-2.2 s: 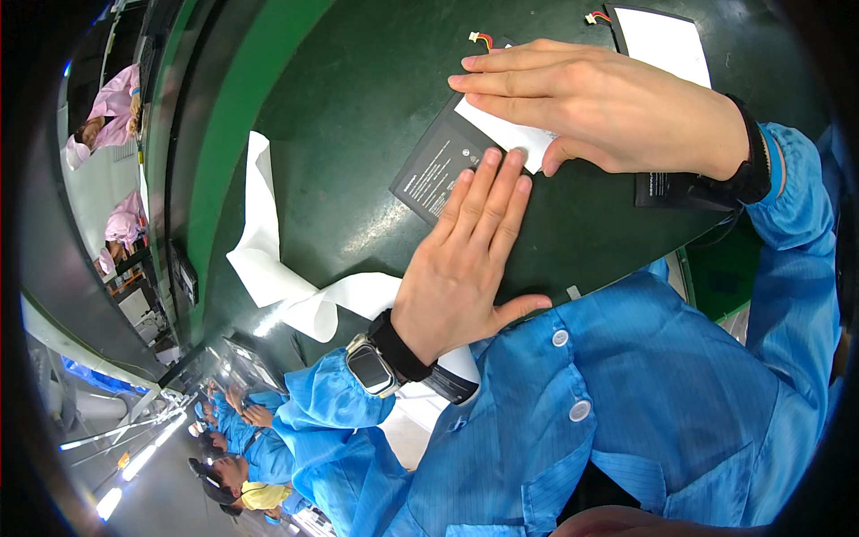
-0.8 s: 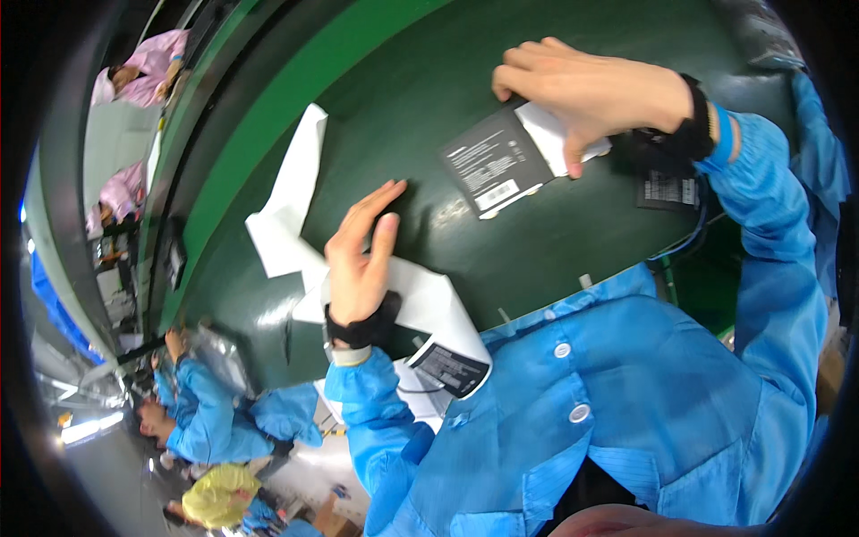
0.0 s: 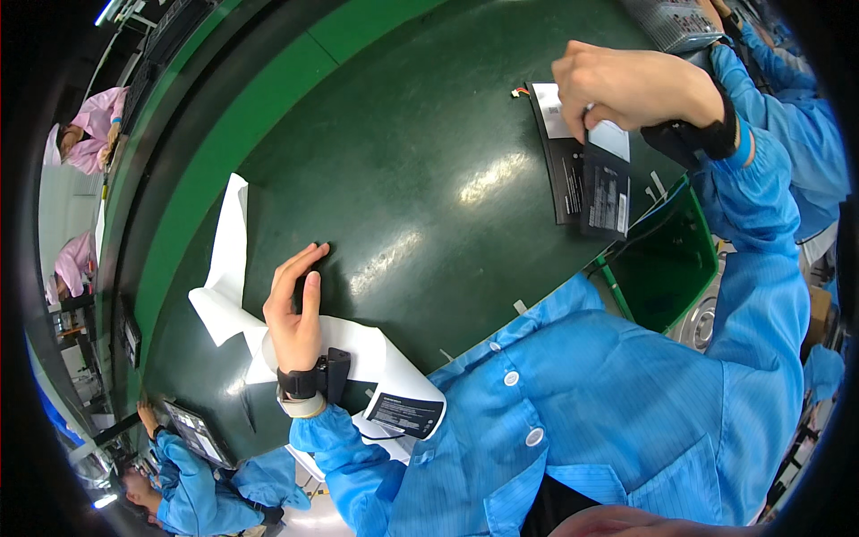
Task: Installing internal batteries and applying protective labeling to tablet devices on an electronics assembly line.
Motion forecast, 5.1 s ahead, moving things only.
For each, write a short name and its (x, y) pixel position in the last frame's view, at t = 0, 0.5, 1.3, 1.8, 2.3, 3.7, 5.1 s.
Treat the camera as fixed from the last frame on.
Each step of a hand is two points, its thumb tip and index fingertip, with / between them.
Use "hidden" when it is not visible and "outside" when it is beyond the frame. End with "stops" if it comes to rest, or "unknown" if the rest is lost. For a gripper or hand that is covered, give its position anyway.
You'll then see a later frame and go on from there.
flat battery pack with wire connector: (607, 172) (563, 107) stops
flat battery pack with wire connector: hidden hidden (310, 469) (310, 469) (317, 450) (385, 188) (385, 188)
long white label backing strip: (260, 342) (260, 342) (260, 342) (291, 337) (292, 326) (299, 295) (274, 359)
black barcode label: (405, 413) (405, 413) (405, 413) (405, 413) (405, 413) (398, 389) (361, 368)
right hand: (606, 128)/(595, 136) (616, 207)/(561, 114) (521, 194)/(460, 142) (433, 351)/(349, 347) (414, 350)/(351, 340) (373, 310)/(350, 311) (368, 346)/(339, 327)

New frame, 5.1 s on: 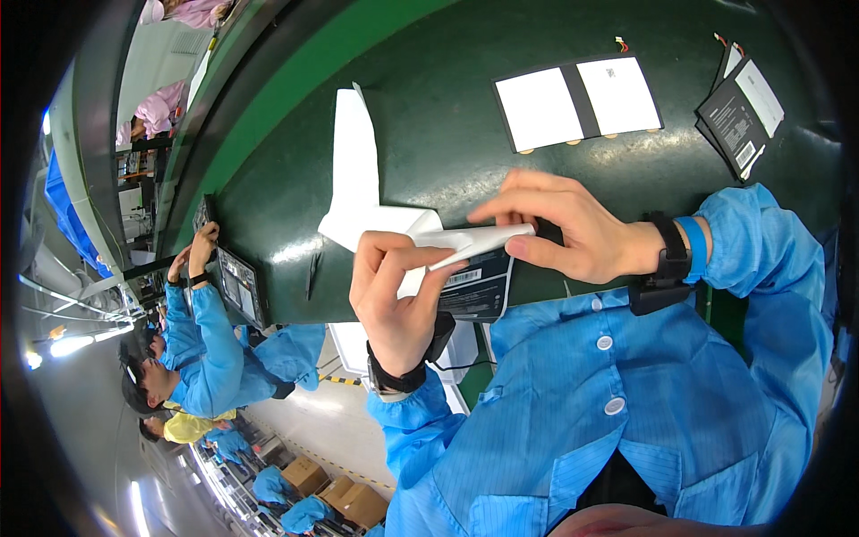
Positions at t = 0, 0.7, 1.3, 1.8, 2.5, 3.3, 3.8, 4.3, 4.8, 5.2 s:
long white label backing strip: (389, 226) (354, 236) (352, 238) (353, 223) (385, 196) (374, 168) stops
black barcode label: (472, 268) (474, 251) (477, 241) (467, 246) (565, 127) (567, 118) (557, 124) stops
left hand: (457, 265)/(437, 253) (453, 246)/(418, 254) (461, 235)/(445, 230) (411, 240)/(436, 224) (344, 169)/(374, 152) (462, 167)/(494, 129) (469, 176)/(497, 136) stops
right hand: (506, 247)/(479, 216) (498, 255)/(484, 218) (503, 236)/(494, 218) (509, 234)/(503, 223) (630, 93)/(619, 79) (576, 75)/(585, 76) (563, 88)/(574, 93) stops

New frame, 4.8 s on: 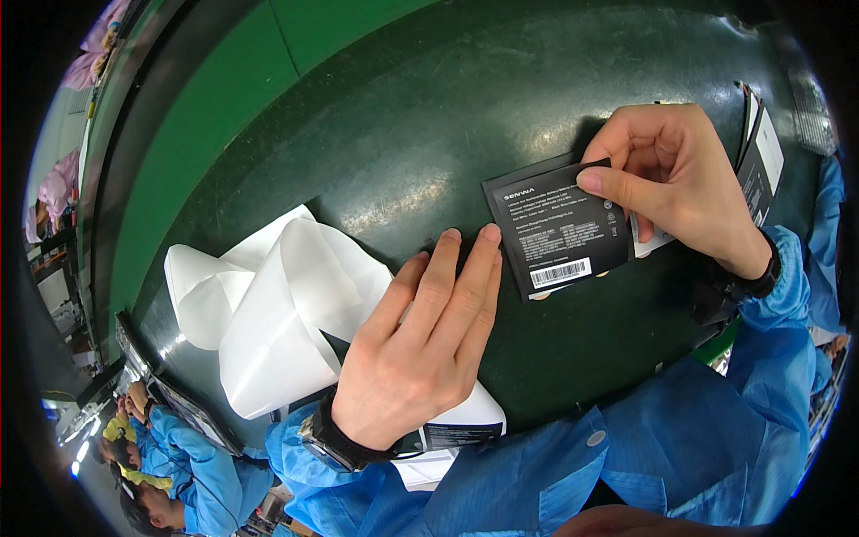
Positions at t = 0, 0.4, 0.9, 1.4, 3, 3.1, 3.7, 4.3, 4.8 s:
flat battery pack with wire connector: (587, 216) (587, 216) (587, 216) (587, 216) (587, 216) (587, 216) (587, 216) (587, 216) (602, 182)
black barcode label: (561, 226) (561, 225) (556, 221) (550, 219) (511, 206) (512, 203) (515, 189) (523, 203) (543, 180)
left hand: (445, 313)/(480, 256) (445, 314)/(486, 251) (442, 322)/(496, 243) (436, 320)/(493, 240) (587, 325)/(593, 195) (590, 326)/(598, 196) (571, 319)/(580, 184) (494, 289)/(454, 174) (453, 260)/(413, 188)
right hand: (582, 179)/(591, 177) (581, 179)/(591, 177) (579, 159)/(592, 172) (597, 155)/(592, 156) (613, 275)/(624, 165) (612, 273)/(624, 163) (610, 268)/(623, 156) (633, 236)/(655, 131) (654, 200)/(681, 70)

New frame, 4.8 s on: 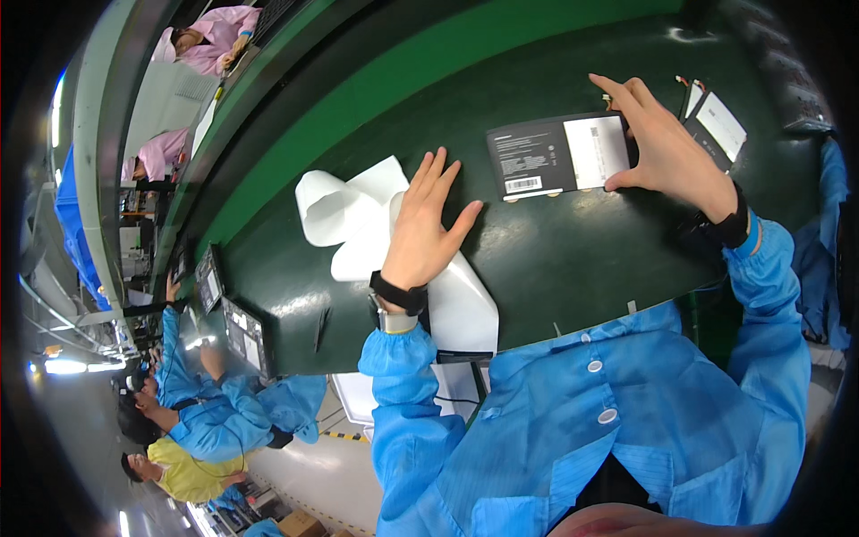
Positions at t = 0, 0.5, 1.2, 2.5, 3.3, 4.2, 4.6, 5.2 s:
flat battery pack with wire connector: (560, 156) (622, 154) (703, 147) stops
flat battery pack with wire connector: hidden hidden hidden hidden (371, 398) (371, 398) (371, 398) (361, 419)
long white label backing strip: (369, 228) (369, 228) (369, 228) (402, 233) (403, 238) (410, 240) (404, 241) (395, 242)
black barcode label: (528, 160) (582, 162) (694, 161) stops
white plastic tray: (443, 388) (443, 388) (443, 388) (400, 394) (384, 471) (417, 450) (431, 445) (431, 445)
left hand: (475, 207)/(457, 164) (458, 208)/(450, 168) (458, 209)/(449, 169) (385, 414)/(403, 428) (389, 495)/(400, 489) (412, 473)/(429, 472) (374, 433)/(372, 432) (346, 428)/(341, 422)
right hand: (613, 175)/(594, 79) (677, 116)/(664, 76) (685, 94)/(676, 66) (512, 317)/(475, 302) (513, 312)/(474, 302) (512, 309)/(474, 300) unknown

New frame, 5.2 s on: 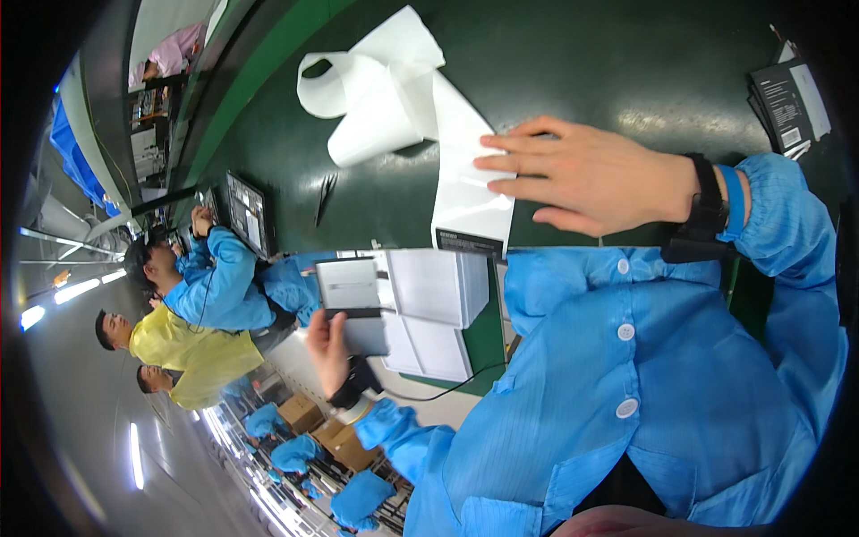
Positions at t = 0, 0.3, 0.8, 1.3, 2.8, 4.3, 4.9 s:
flat battery pack with wire connector: (352, 307) (395, 103) (583, 56) stops
long white label backing strip: (416, 107) (464, 175) (459, 159) (405, 95) (400, 80) (399, 104) (402, 57)
black barcode label: (468, 243) (468, 243) (468, 243) (468, 243) (473, 124) (534, 106) (547, 44)
left hand: (340, 315)/(336, 307) (357, 104)/(348, 99) outside (456, 243)/(431, 192) (457, 121)/(431, 95) (382, 107)/(374, 83) (505, 66)/(509, 67)
right hand: (543, 216)/(503, 186) (536, 211)/(500, 183) (533, 227)/(494, 201) (538, 210)/(497, 179) (513, 128)/(480, 73) (557, 80)/(562, 52) (536, 21)/(533, 5)

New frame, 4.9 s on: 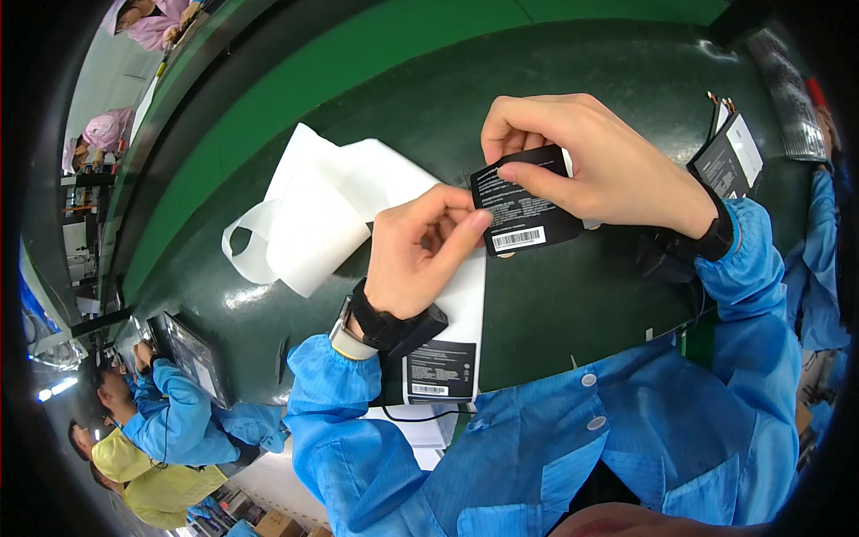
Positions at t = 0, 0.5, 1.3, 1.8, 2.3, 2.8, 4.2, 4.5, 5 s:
black barcode label: (526, 201) (505, 182) (530, 212) (526, 212) (526, 210) (525, 209) (518, 211) (518, 209) (514, 198)
left hand: (473, 216)/(475, 215) (459, 201)/(464, 203) (464, 266)/(472, 219) (455, 269)/(469, 219) unknown
right hand: (513, 174)/(510, 155) (538, 167)/(558, 161) (557, 192)/(576, 204) (558, 193)/(575, 206) (556, 193)/(573, 205) (555, 193)/(573, 205) (575, 172)/(601, 172) (599, 274)/(583, 159) (583, 274)/(575, 160)

